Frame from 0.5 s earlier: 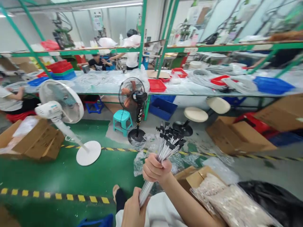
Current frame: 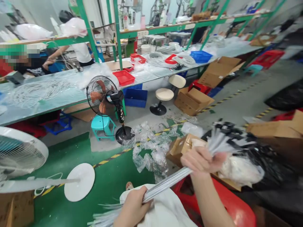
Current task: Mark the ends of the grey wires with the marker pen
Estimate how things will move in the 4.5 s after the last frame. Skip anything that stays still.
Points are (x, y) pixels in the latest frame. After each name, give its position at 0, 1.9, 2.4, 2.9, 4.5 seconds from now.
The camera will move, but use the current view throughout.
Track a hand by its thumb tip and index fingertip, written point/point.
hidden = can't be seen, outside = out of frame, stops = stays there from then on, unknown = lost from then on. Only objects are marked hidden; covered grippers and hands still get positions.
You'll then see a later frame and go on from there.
bundle of grey wires with black connectors: (175, 178) (159, 82) (168, 67) (176, 55) hidden
left hand: (147, 199)/(147, 199) (154, 81)/(154, 82) unknown

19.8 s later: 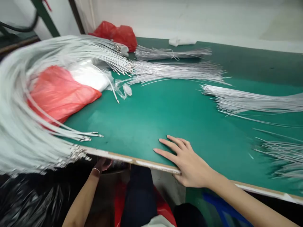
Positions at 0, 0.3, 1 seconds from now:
plastic-wrapped bundle of thin grey wires: hidden (110, 184) outside
right hand: (177, 169)/(155, 151) (176, 172)/(157, 155) outside

